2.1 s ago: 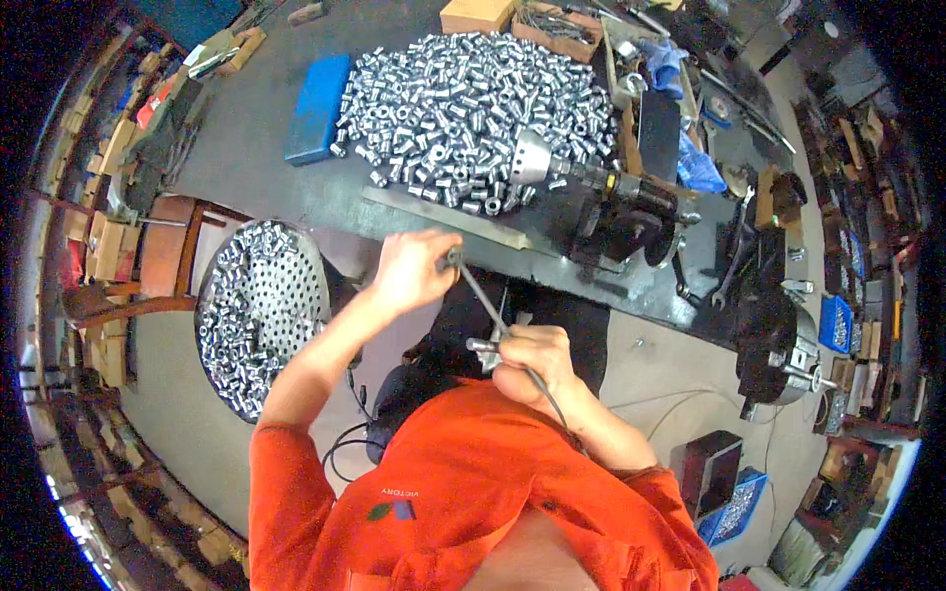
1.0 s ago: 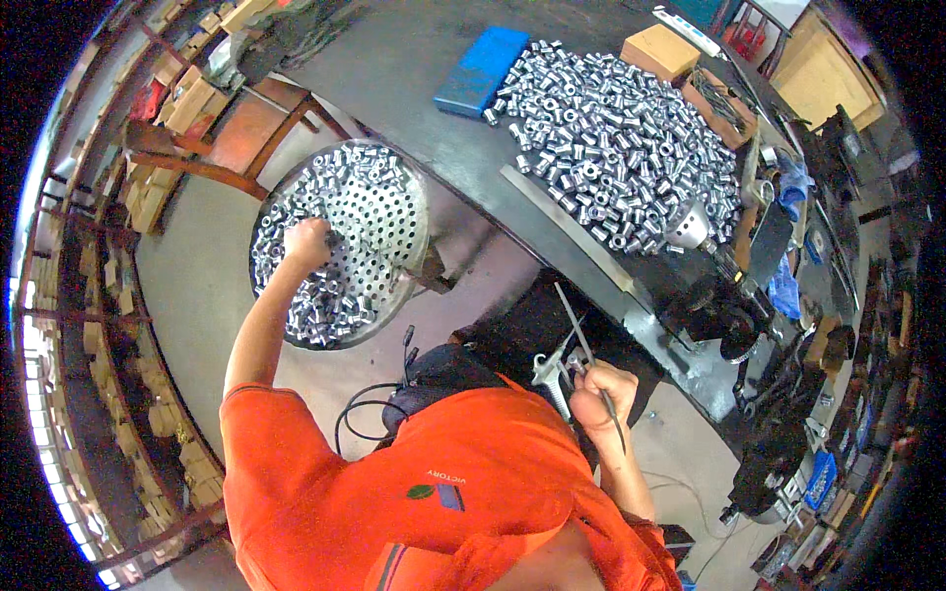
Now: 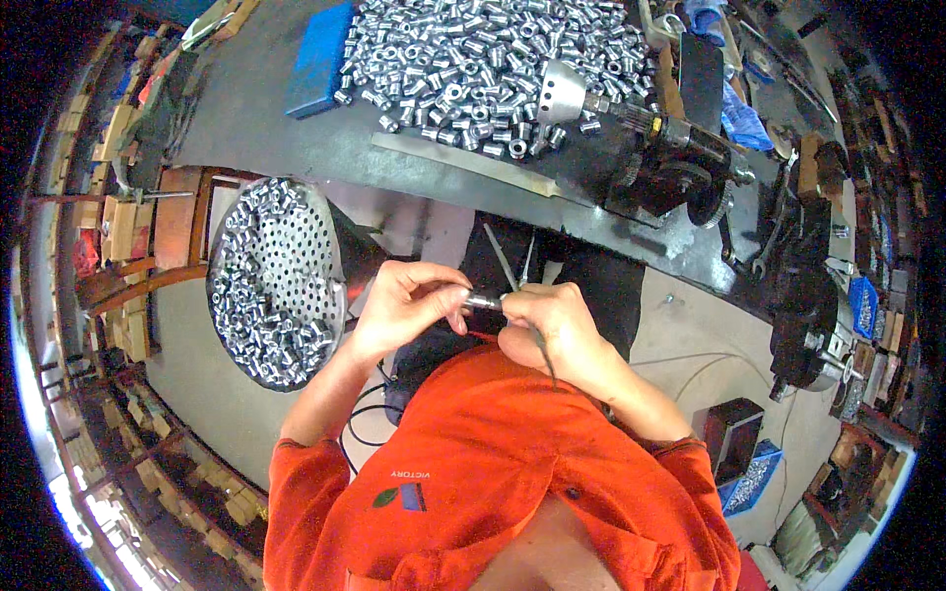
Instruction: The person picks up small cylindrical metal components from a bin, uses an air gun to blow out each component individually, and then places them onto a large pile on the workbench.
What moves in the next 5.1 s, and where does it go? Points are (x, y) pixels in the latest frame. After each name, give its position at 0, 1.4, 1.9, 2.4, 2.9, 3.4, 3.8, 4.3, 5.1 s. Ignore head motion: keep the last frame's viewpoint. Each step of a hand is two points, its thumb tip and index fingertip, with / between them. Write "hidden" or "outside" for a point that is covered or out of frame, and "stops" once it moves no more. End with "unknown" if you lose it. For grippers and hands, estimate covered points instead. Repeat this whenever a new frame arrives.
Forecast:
long thin metal file: (522, 300) (527, 322) (550, 305) (535, 299) (542, 295) (544, 297) (542, 298) (550, 303) (524, 313)
short metal plug gauge: (491, 303) (480, 312) (532, 318) (526, 305) (535, 303) (534, 306) (532, 306) (537, 309) (493, 314)
small cylindrical metal component: (466, 298) (481, 272) (463, 24) hidden hidden hidden hidden hidden hidden
small cylindrical metal component: hidden hidden hidden hidden hidden hidden hidden (305, 230) (407, 268)
left hand: (465, 296)/(468, 287) (474, 287)/(481, 262) (488, 41)/(476, 13) (238, 332)/(223, 329) (263, 311)/(237, 314) (304, 276)/(286, 260) (254, 245)/(241, 251) (312, 235)/(302, 238) (394, 269)/(394, 265)
right hand: (510, 336)/(531, 329) (501, 336)/(532, 330) (549, 342)/(572, 344) (535, 322)/(565, 329) (543, 322)/(567, 326) (542, 321)/(567, 325) (541, 317)/(563, 323) (548, 323)/(568, 331) (517, 344)/(544, 337)

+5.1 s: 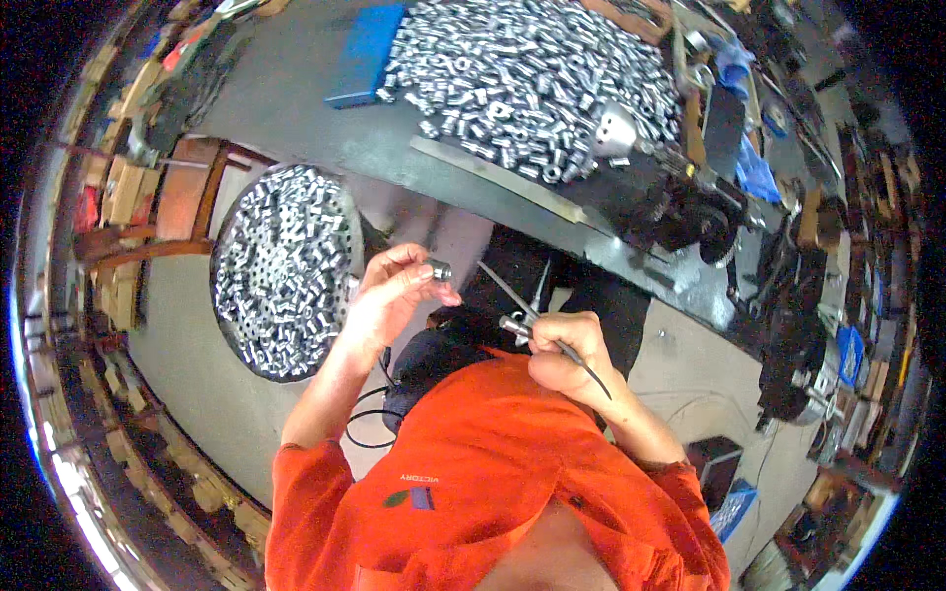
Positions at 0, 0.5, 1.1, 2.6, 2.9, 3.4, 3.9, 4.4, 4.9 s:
long thin metal file: (545, 328) (536, 313) (573, 343) (574, 329) (567, 326) (575, 333) (569, 334) (544, 328) (526, 315)
short metal plug gauge: (516, 327) (503, 308) (548, 348) (555, 336) (548, 334) (555, 339) (549, 337) (509, 326) (495, 311)
small cylindrical metal component: (438, 270) (476, 296) (447, 272) hidden hidden hidden hidden hidden hidden
small cylindrical metal component: hidden hidden hidden hidden (322, 257) (336, 262) (332, 246) (441, 297) (476, 306)
left hand: (425, 270)/(425, 266) (464, 292)/(477, 289) (447, 279)/(454, 262) (336, 217)/(335, 194) (327, 268)/(322, 246) (343, 270)/(334, 255) (339, 250)/(334, 247) (438, 316)/(436, 285) (469, 303)/(478, 296)
right hand: (535, 358)/(562, 353) (522, 341)/(544, 335) (567, 374)/(596, 372) (563, 348)/(593, 358) (559, 348)/(587, 354) (553, 359)/(583, 359) (563, 359)/(589, 361) (527, 360)/(554, 351) (509, 347)/(524, 334)

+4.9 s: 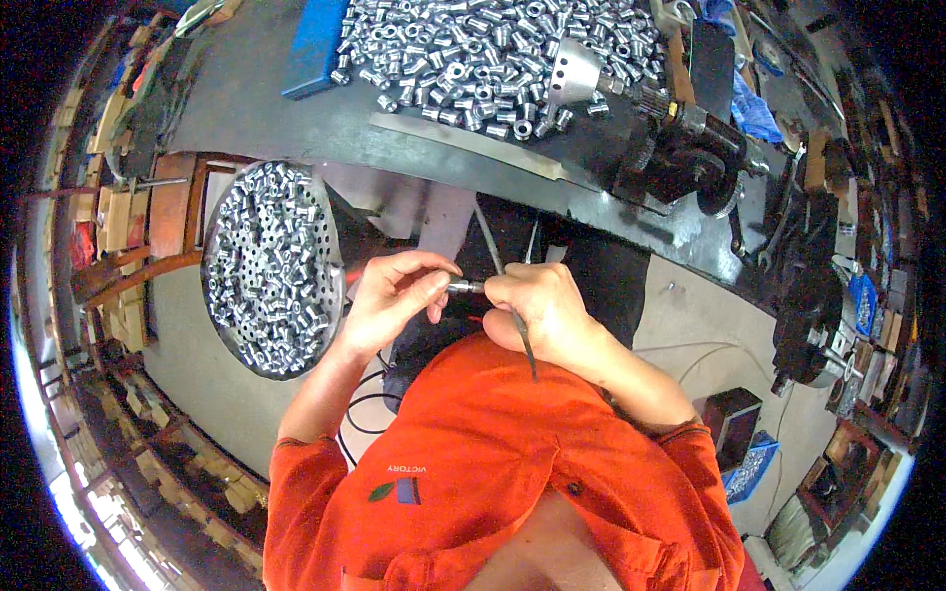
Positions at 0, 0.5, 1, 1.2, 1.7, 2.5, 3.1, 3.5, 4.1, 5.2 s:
long thin metal file: (507, 287) (544, 288) (524, 320) (531, 315) (548, 292) (561, 289) (562, 297) (530, 292) (523, 284) (565, 293)
short metal plug gauge: (473, 287) (508, 286) (488, 329) (493, 326) (519, 302) (542, 298) (542, 305) (495, 299) (493, 283) (540, 304)
small cylindrical metal component: (452, 284) (424, 253) (424, 255) (437, 252) (467, 208) hidden hidden hidden hidden hidden
small cylindrical metal component: hidden hidden hidden hidden hidden (291, 223) (299, 234) (423, 268) (473, 277) (481, 192)
left hand: (443, 281)/(454, 273) (431, 267)/(434, 245) (429, 266)/(427, 240) (443, 266)/(439, 238) (466, 220)/(469, 197) (289, 241)/(292, 216) (308, 243)/(300, 226) (420, 286)/(419, 253) (478, 287)/(478, 276) (480, 206)/(484, 179)
right hand: (493, 323)/(507, 308) (529, 320)/(558, 314) (518, 362)/(550, 346) (520, 353)/(553, 345) (536, 333)/(564, 324) (552, 313)/(585, 319) (552, 316)/(581, 326) (514, 335)/(548, 322) (506, 315)/(522, 306) (551, 336)/(582, 333)

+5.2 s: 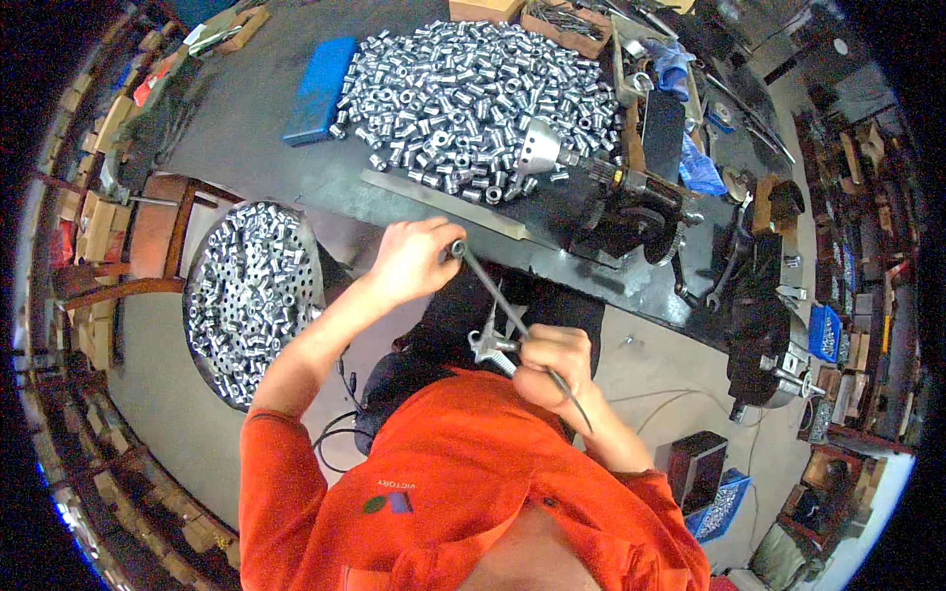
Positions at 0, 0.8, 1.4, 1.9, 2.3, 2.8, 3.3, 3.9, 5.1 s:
long thin metal file: (528, 334) (541, 340) (529, 343) (501, 330) (490, 318) (522, 333) (504, 346) (516, 332) (527, 347)
short metal plug gauge: (506, 344) (524, 345) (510, 350) (460, 322) (461, 316) (494, 334) (471, 354) (482, 333) (502, 356)
small cylindrical metal component: hidden (276, 250) (274, 257) (417, 296) (442, 308) (411, 275) (409, 283) (417, 279) (466, 195)
left hand: (454, 261)/(459, 237) (280, 266)/(280, 244) (284, 274)/(280, 256) (417, 313)/(423, 286) (442, 319)/(448, 303) (419, 287)/(424, 268) (413, 291)/(417, 265) (422, 287)/(424, 266) (471, 206)/(470, 183)
right hand: (516, 372)/(543, 368) (527, 361)/(559, 369) (525, 369)/(551, 370) (482, 359)/(502, 347) (477, 350)/(491, 339) (509, 367)/(535, 359) (495, 385)/(523, 375) (498, 361)/(525, 357) (514, 383)/(549, 379)

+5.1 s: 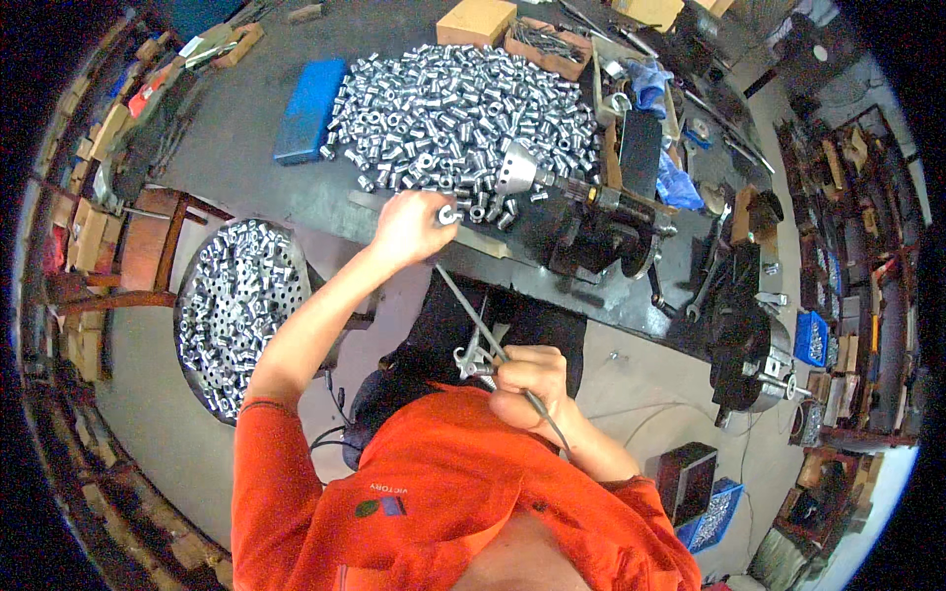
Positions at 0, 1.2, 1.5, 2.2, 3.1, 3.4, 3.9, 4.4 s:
long thin metal file: (506, 359) (509, 345) (490, 348) (482, 340) (493, 358) (494, 353) (532, 346) (520, 347)
short metal plug gauge: (482, 368) (492, 351) (471, 358) (449, 336) (466, 366) (467, 354) (511, 351) (504, 350)
small cylindrical metal component: hidden (267, 275) (300, 267) (434, 331) (395, 305) (397, 304) (440, 241) hidden
left hand: (451, 226)/(450, 205) (274, 282)/(270, 273) (303, 282)/(302, 256) (433, 343)/(442, 318) (395, 311)/(399, 291) (400, 314)/(403, 292) (443, 249)/(443, 229) (371, 294)/(375, 289)
right hand: (494, 394)/(527, 389) (504, 367)/(529, 370) (488, 373)/(513, 373) (468, 367)/(481, 360) (492, 391)/(521, 382) (484, 379)/(514, 375) (518, 373)/(546, 376) (511, 365)/(540, 374)

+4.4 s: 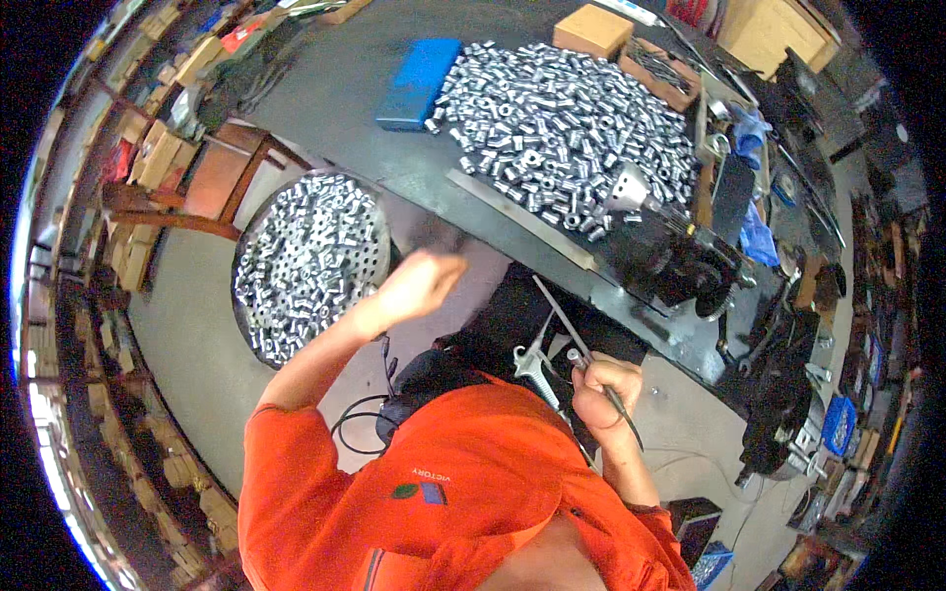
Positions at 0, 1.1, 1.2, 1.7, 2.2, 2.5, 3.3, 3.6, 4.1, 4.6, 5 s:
long thin metal file: (591, 361) (557, 363) (551, 364) (542, 352) (564, 357) (557, 383) (574, 375) (575, 369) (559, 364) (549, 360) (537, 354)
short metal plug gauge: (576, 359) (527, 356) (518, 353) (514, 339) (539, 341) (529, 389) (548, 372) (551, 366) (535, 362) (516, 347) (510, 341)
small cylindrical metal component: hidden (423, 278) (458, 308) (496, 329) (487, 303) (473, 296) (571, 184) hidden hidden hidden hidden
small cylindrical metal component: hidden hidden hidden hidden hidden hidden hidden hidden (353, 234) (450, 297) (492, 328)
left hand: (457, 272)/(461, 269) (419, 257)/(424, 260) (451, 282)/(464, 298) (499, 321)/(498, 321) (493, 316)/(498, 300) (470, 304)/(477, 285) (562, 194)/(570, 171) (443, 181)/(440, 163) (346, 244)/(351, 227) (441, 309)/(455, 290) (486, 344)/(497, 321)
right hand: (578, 376)/(604, 391) (537, 392)/(564, 388) (530, 389)/(557, 384) (526, 372)/(546, 370) (544, 382)/(568, 379) (544, 423)/(576, 411) (557, 405)/(582, 403) (558, 397)/(583, 396) (546, 394)/(571, 391) (527, 385)/(552, 379) (518, 376)/(534, 369)

